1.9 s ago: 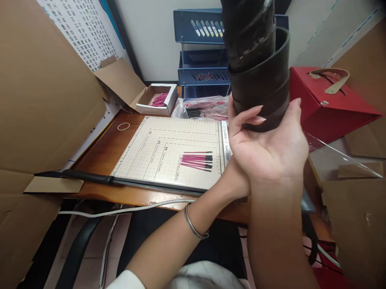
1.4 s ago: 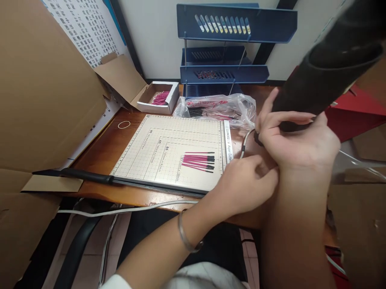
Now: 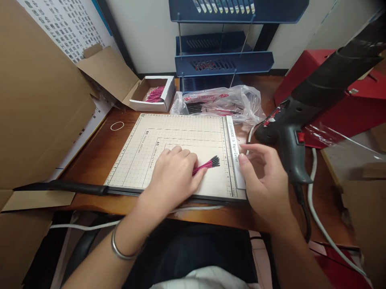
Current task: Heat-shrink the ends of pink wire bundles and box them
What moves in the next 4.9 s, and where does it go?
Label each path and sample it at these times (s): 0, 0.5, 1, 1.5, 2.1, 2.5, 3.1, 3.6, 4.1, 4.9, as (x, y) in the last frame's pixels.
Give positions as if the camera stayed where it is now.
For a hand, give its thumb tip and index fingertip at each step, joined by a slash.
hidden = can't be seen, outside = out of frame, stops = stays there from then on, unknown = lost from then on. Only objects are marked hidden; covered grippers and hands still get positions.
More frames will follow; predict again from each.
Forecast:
bundle of pink wires with black tips: (204, 166) (214, 173) (214, 164) (214, 164) (213, 172) (214, 174) (213, 174) (214, 173) (212, 173) (211, 173)
left hand: (205, 167)/(193, 172) (213, 170)/(202, 179) (164, 173)/(160, 192) (164, 171)/(161, 191) (210, 171)/(202, 178) (206, 171)/(201, 177) (209, 173)/(201, 176) (203, 171)/(200, 177) (207, 172)/(200, 175) (202, 169)/(201, 171)
right hand: (239, 158)/(243, 148) (224, 171)/(229, 172) (178, 169)/(165, 155) (175, 172)/(163, 158) (217, 171)/(224, 175) (217, 172)/(223, 175) (218, 173)/(224, 178) (219, 171)/(226, 178) (216, 175)/(216, 179) (219, 172)/(221, 181)

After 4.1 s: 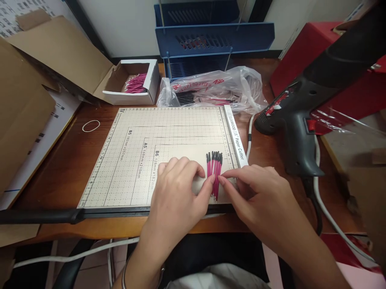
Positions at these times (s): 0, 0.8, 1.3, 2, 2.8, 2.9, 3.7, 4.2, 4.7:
bundle of pink wires with black tips: (214, 174) (214, 175) (213, 175) (213, 173) (211, 165) (207, 166) (112, 76) (130, 87) (129, 88)
left hand: (210, 175)/(202, 181) (204, 172)/(202, 175) (201, 173)/(201, 176) (226, 182)/(203, 177) (196, 164)/(194, 170) (195, 161)/(193, 171) (110, 78)/(113, 79) (128, 88)/(131, 88) (133, 90)/(126, 91)
right hand: (222, 179)/(221, 183) (225, 176)/(228, 186) (222, 162)/(215, 164) (237, 170)/(236, 170) (252, 178)/(250, 180) (254, 178)/(252, 181) (247, 179)/(247, 176) (250, 175)/(250, 170) (251, 177)/(251, 173)

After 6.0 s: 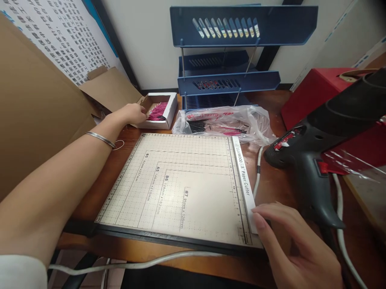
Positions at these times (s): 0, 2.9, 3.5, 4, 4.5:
left hand: (152, 115)/(148, 112) (202, 180)/(193, 175) (195, 202)/(199, 198) stops
right hand: (256, 220)/(255, 216) (226, 128)/(235, 126) (221, 125)/(227, 124) (230, 133)/(235, 131) (226, 125)/(228, 125)

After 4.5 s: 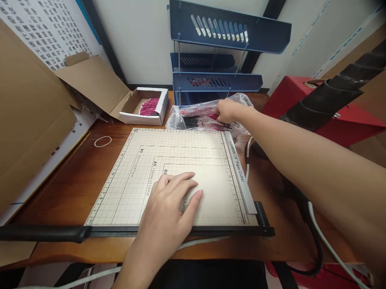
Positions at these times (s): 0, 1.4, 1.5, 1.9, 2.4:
bundle of pink wires with black tips: (217, 119) (210, 179) (211, 179) (213, 180) (215, 179)
left hand: (198, 192)/(199, 190) (203, 194)/(187, 170) (207, 194)/(187, 164) (228, 199)/(222, 174) (226, 205)/(218, 178)
right hand: (218, 122)/(219, 122) (236, 196)/(235, 180) (238, 199)/(241, 182) (237, 194)/(236, 177) (238, 197)/(234, 186)

